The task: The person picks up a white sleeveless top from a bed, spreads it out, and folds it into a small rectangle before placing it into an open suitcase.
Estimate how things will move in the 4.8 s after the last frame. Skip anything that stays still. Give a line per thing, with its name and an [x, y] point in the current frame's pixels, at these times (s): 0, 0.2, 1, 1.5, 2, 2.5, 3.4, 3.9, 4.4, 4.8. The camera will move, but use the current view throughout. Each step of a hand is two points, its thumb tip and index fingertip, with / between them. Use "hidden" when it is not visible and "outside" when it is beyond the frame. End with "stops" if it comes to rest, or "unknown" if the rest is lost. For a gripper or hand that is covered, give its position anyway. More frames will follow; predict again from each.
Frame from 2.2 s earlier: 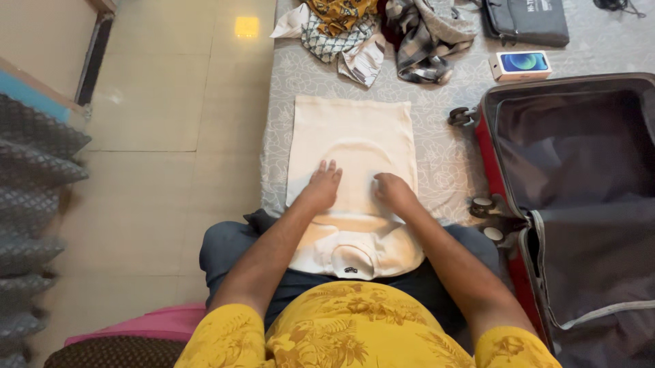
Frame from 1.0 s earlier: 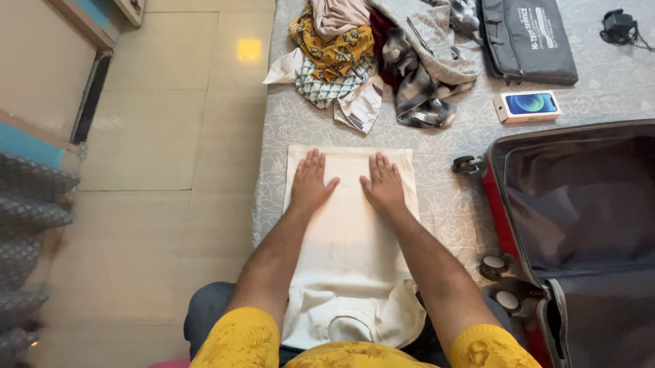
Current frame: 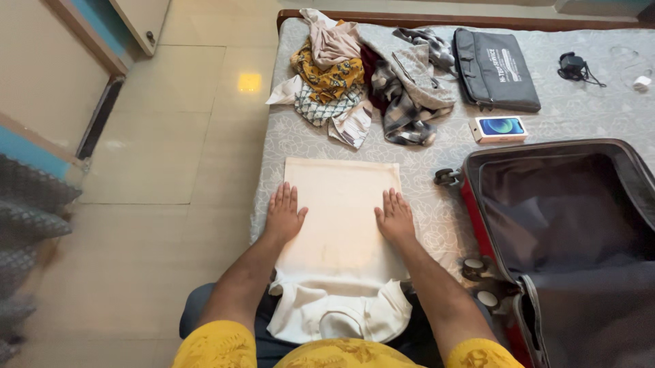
white sleeveless top: [341, 243] [341, 243] [346, 251] [346, 260] [346, 250] [350, 228] [339, 212] [338, 212] [343, 211] [343, 209]
left hand: [306, 209]/[293, 188] [306, 220]/[291, 198] [312, 303]/[306, 285] [291, 344]/[295, 316] [288, 292]/[298, 287] [294, 218]/[291, 212] [291, 165]/[291, 164] [291, 191]/[274, 172] [290, 239]/[275, 224] [287, 247]/[282, 249]
right hand: [377, 209]/[387, 191] [380, 219]/[389, 200] [405, 300]/[396, 292] [398, 347]/[401, 318] [415, 300]/[415, 291] [421, 226]/[422, 214] [388, 172]/[388, 166] [384, 186]/[400, 170] [393, 236]/[408, 206] [398, 250]/[414, 228]

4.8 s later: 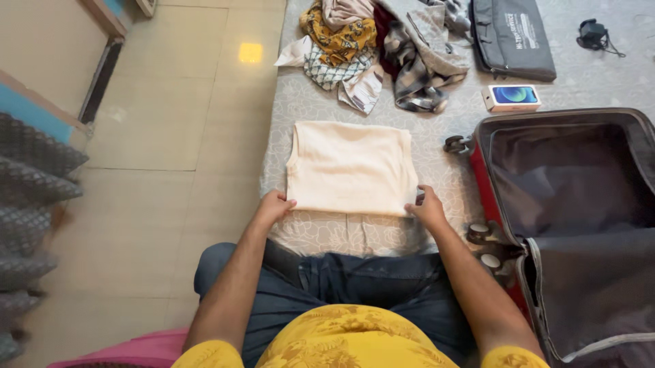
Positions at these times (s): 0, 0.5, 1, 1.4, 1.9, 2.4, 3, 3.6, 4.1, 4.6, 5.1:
white sleeveless top: [351, 169] [353, 168] [354, 171] [355, 171] [355, 171] [355, 171] [355, 171] [355, 171] [356, 172] [353, 182] [351, 182]
left hand: [296, 202]/[291, 205] [296, 199]/[294, 204] [291, 204]/[284, 203] [306, 203]/[300, 199] [349, 189]/[351, 179] [350, 199]/[350, 178] [330, 195]/[318, 171] [322, 208]/[306, 181] [298, 208]/[307, 189] [301, 217]/[302, 201] [331, 219]/[340, 200]
right hand: [405, 207]/[421, 188] [402, 210]/[412, 218] [412, 213]/[423, 217] [432, 190]/[435, 197] [367, 196]/[371, 182] [357, 197]/[360, 178] [384, 194]/[398, 174] [399, 200]/[419, 183] [405, 213]/[410, 216] [409, 222]/[413, 228] [370, 219]/[373, 208]

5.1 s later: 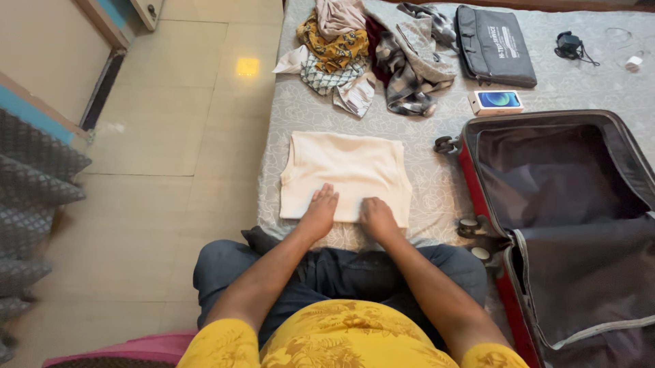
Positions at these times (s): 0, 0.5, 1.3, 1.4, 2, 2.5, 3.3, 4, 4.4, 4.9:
left hand: [327, 212]/[335, 193] [346, 191]/[340, 171] [324, 167]/[311, 146] [323, 168]/[309, 147] [319, 188]/[306, 167] [314, 226]/[308, 190] [294, 215]/[304, 202] [337, 199]/[333, 179] [341, 180]/[340, 163] [336, 156]/[323, 133]
right hand: [364, 210]/[367, 200] [347, 192]/[351, 172] [370, 171]/[383, 156] [372, 174]/[385, 158] [377, 191]/[390, 174] [381, 222]/[394, 193] [396, 220]/[395, 221] [359, 209]/[363, 190] [343, 184]/[348, 166] [350, 151]/[361, 136]

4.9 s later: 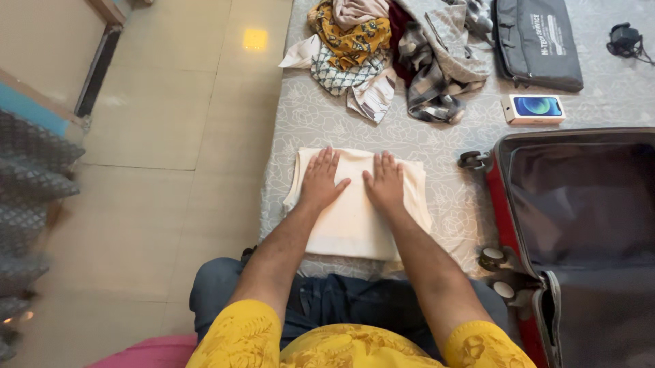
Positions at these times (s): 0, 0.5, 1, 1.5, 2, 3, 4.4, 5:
white sleeveless top: [356, 203] [356, 203] [356, 203] [356, 203] [360, 205] [362, 216] [365, 227] [367, 218]
left hand: [349, 180]/[334, 151] [326, 175]/[309, 149] [317, 196]/[302, 172] [311, 222]/[297, 197] [299, 242]/[300, 221] [294, 270]/[296, 262] [291, 230]/[290, 225] [297, 198]/[306, 198]
right hand: [365, 173]/[379, 155] [393, 183]/[413, 165] [399, 205]/[416, 185] [402, 234]/[420, 208] [411, 257]/[423, 231] [423, 275]/[419, 263] [449, 250]/[445, 247] [437, 222]/[437, 214]

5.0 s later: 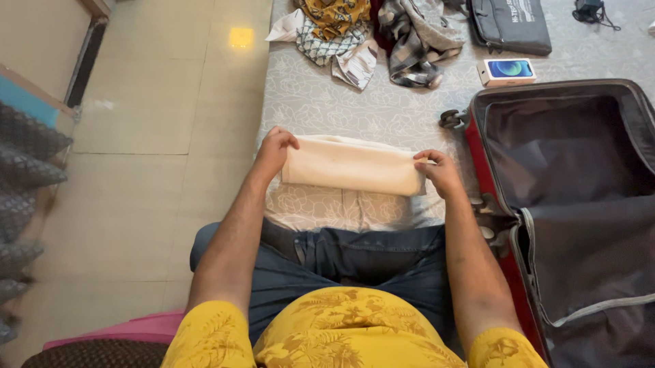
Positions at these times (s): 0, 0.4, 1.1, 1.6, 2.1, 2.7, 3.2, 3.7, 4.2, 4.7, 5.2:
left hand: [286, 144]/[295, 143] [293, 144]/[298, 134] [293, 145]/[296, 132] [304, 160]/[293, 142] [296, 165]/[281, 150] [293, 166]/[296, 154] [294, 173]/[293, 158] [314, 188]/[315, 171] [347, 195]/[345, 175] [348, 178]/[345, 160] [338, 155]/[336, 135]
right hand: [416, 166]/[415, 158] [411, 149]/[409, 138] [404, 152]/[401, 141] [403, 163]/[415, 152] [400, 173]/[406, 173] [403, 168]/[409, 165] [401, 172]/[415, 170] [397, 180]/[413, 169] [357, 194]/[361, 176] [350, 176]/[355, 158] [342, 157]/[347, 137]

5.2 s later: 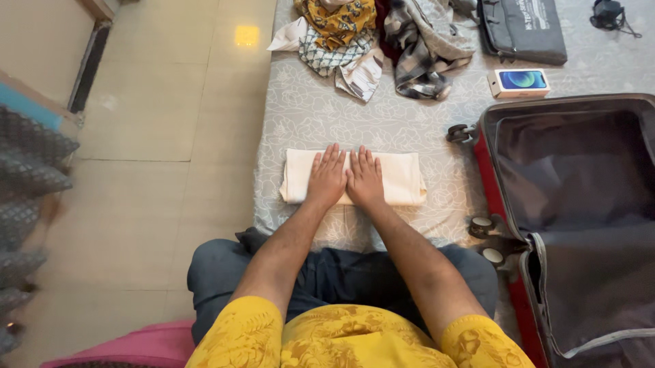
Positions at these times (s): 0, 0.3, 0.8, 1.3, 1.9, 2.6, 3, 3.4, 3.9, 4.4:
left hand: [344, 171]/[342, 150] [345, 167]/[341, 144] [339, 171]/[329, 144] [326, 173]/[311, 148] [317, 186]/[302, 161] [321, 206]/[306, 183] [349, 208]/[340, 182] [351, 195]/[346, 174] [351, 180]/[350, 157] [343, 171]/[336, 146]
right hand: [348, 172]/[354, 151] [347, 171]/[353, 150] [355, 176]/[369, 149] [362, 180]/[381, 154] [367, 190]/[389, 165] [378, 209]/[394, 190] [363, 206]/[371, 187] [355, 203]/[356, 184] [353, 185]/[355, 165] [363, 170]/[370, 151]

